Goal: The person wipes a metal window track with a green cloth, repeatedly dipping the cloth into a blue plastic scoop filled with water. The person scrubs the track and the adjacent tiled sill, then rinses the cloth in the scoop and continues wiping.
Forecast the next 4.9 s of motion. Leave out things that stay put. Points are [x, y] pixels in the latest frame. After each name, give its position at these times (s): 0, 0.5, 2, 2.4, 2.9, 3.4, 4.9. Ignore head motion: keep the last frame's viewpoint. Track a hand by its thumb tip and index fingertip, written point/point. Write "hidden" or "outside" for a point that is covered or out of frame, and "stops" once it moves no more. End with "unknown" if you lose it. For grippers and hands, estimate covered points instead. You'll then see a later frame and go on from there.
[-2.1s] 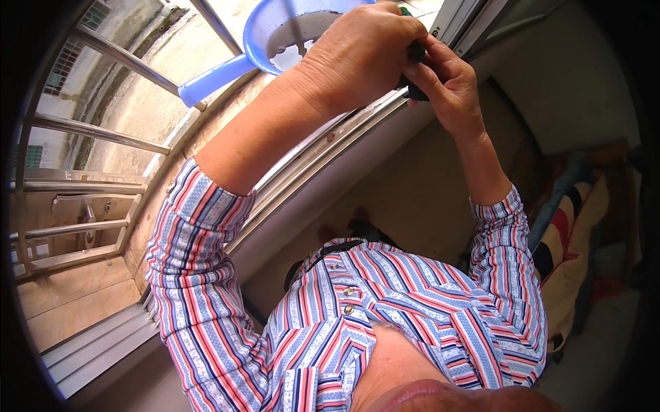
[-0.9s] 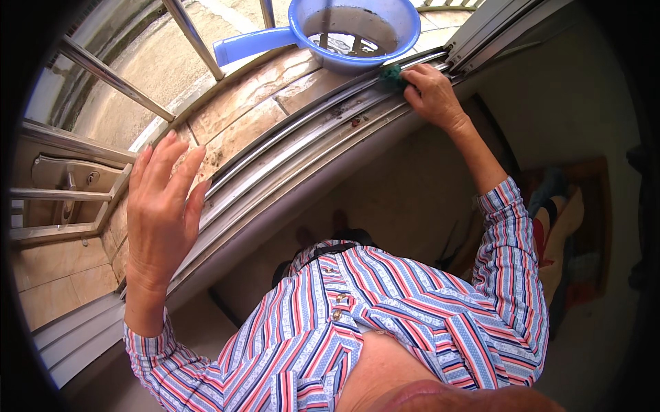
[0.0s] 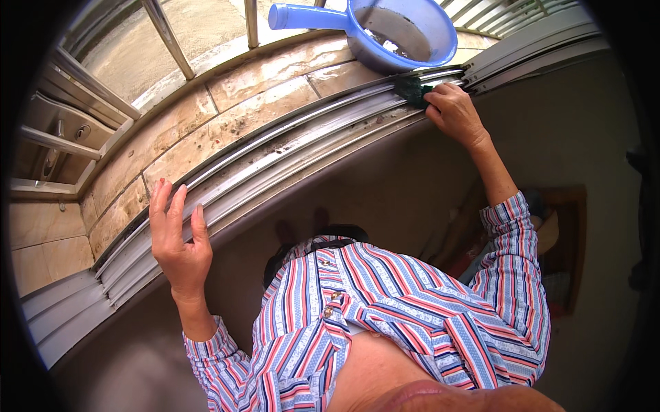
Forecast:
larger green scouring cloth: [410, 90] [387, 107] [250, 194] [327, 159] [273, 180] [323, 154] [147, 282]
left hand: [192, 209]/[183, 186] [194, 207]/[186, 183] [195, 217]/[184, 195] [198, 223]/[185, 201] [199, 223]/[186, 202] [199, 221]/[185, 198] [127, 305]/[100, 301]
right hand: [428, 106]/[428, 100] [429, 105]/[421, 94] [290, 166]/[279, 156] [326, 141]/[318, 133] [302, 134]/[281, 129] [326, 130]/[317, 125] [142, 264]/[131, 258]

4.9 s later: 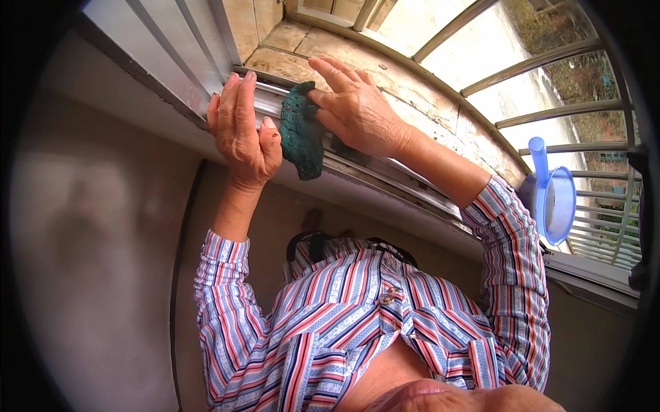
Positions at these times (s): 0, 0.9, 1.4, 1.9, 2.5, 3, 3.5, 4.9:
larger green scouring cloth: [301, 130] [307, 130] [269, 106] [277, 104] [302, 85] [299, 93] [303, 97] [306, 99]
smaller ragged green cloth: hidden [350, 132] [365, 49] [347, 51] [311, 15] [300, 50] hidden [345, 104]
left hand: [268, 119]/[249, 77] [272, 130]/[267, 99] [269, 114]/[256, 101] [267, 92]/[258, 86] [294, 88]/[284, 78] [299, 108]/[290, 95] stops
right hand: [326, 117]/[318, 100] [341, 94]/[329, 79] [371, 33]/[363, 38] [351, 23]/[346, 39] [309, 16]/[314, 5] [312, 69]/[298, 56] [322, 75]/[321, 70] [330, 81]/[341, 83]

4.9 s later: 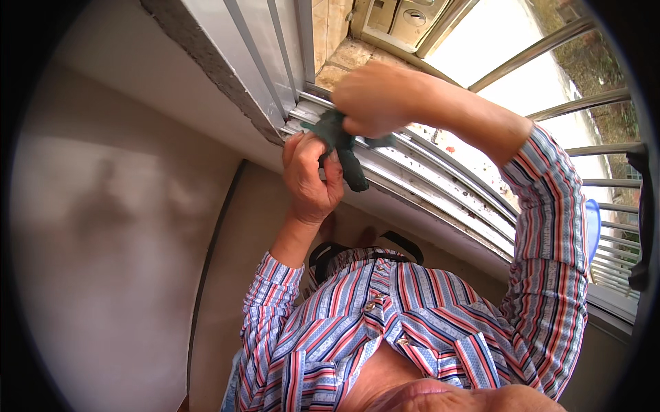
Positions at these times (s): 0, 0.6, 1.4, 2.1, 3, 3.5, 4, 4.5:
larger green scouring cloth: [340, 146] [349, 135] [350, 139] [351, 147] [356, 141] [355, 102] [384, 106] [399, 112]
smaller ragged green cloth: [379, 140] [417, 110] [329, 70] [317, 98] [386, 115] [446, 144] [436, 143] [406, 127]
left hand: [333, 150]/[326, 141] [342, 148]/[332, 135] [343, 151]/[334, 136] [341, 152]/[335, 142] [330, 138]/[326, 132] [361, 109]/[357, 99] [382, 126]/[384, 115] [389, 139]/[396, 123]
right hand: [358, 118]/[368, 116] [417, 120]/[412, 102] [344, 83]/[328, 62] [342, 104]/[335, 96] [398, 127]/[399, 122] [455, 152]/[446, 136] [450, 144]/[447, 137] [419, 131]/[421, 121]

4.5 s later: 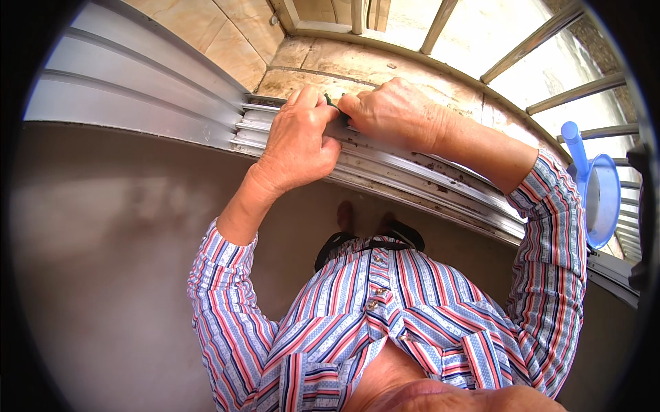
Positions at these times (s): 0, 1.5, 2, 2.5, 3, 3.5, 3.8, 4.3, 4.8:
larger green scouring cloth: [330, 106] [591, 108] [589, 104] [587, 100] [586, 101] [565, 107] [548, 98] [342, 87] [327, 71]
smaller ragged green cloth: [344, 118] hidden hidden hidden hidden hidden [560, 117] [484, 136] [470, 103]
left hand: [324, 137]/[332, 118] [601, 100]/[602, 101] [556, 105]/[553, 103] [598, 91]/[587, 71] [595, 98]/[588, 88] [568, 97]/[566, 89] [542, 81]/[549, 82] [316, 74]/[328, 62] [298, 64]/[304, 48]
right hand: [360, 120]/[360, 108] [579, 119]/[578, 113] [574, 128]/[568, 112] [594, 101]/[591, 98] [580, 99]/[580, 95] [558, 115]/[560, 99] [552, 121]/[555, 100] [483, 140]/[483, 132] [463, 96]/[452, 83]

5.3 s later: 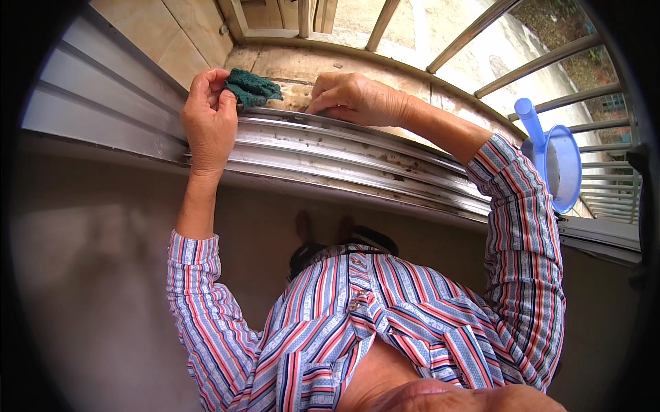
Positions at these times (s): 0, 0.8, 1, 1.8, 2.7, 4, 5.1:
larger green scouring cloth: [252, 89] [239, 117] [235, 118] [233, 122] [228, 121] [253, 131] [235, 122]
smaller ragged green cloth: [386, 93] [332, 87] [408, 102] [275, 75] [223, 96] [277, 101] [293, 107]
left hand: [225, 90]/[224, 72] [217, 126]/[212, 107] [216, 126]/[210, 107] [218, 129]/[211, 111] [213, 130]/[207, 113] [233, 145]/[228, 133] [210, 131]/[202, 114]
right hand: [333, 114]/[317, 112] [332, 75]/[322, 63] [408, 92]/[403, 80] [273, 62]/[268, 57] [233, 88]/[222, 87] [266, 99]/[259, 106] [283, 95]/[265, 100]

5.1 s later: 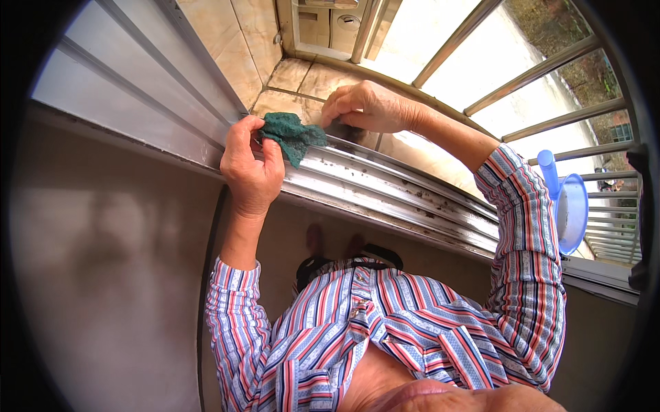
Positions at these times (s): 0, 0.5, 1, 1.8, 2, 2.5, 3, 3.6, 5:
larger green scouring cloth: [292, 135] [300, 115] [293, 113] [291, 128] [293, 131] [296, 133] [297, 135] hidden [286, 130]
smaller ragged green cloth: [345, 128] [355, 110] [341, 110] [360, 123] [396, 128] [368, 130] [398, 135] [396, 122] [344, 124]
left hand: [262, 138]/[258, 120] [266, 121]/[268, 98] [265, 110]/[266, 87] [261, 133]/[259, 113] [263, 133]/[259, 114] [265, 134]/[263, 116] [267, 135]/[265, 115] unknown
right hand: [336, 113]/[319, 115] [349, 93]/[335, 94] [339, 96]/[332, 94] [374, 130]/[359, 118] [403, 142]/[381, 111] [371, 147]/[356, 116] [409, 152]/[398, 137] [403, 140]/[394, 124] [349, 109]/[334, 112]

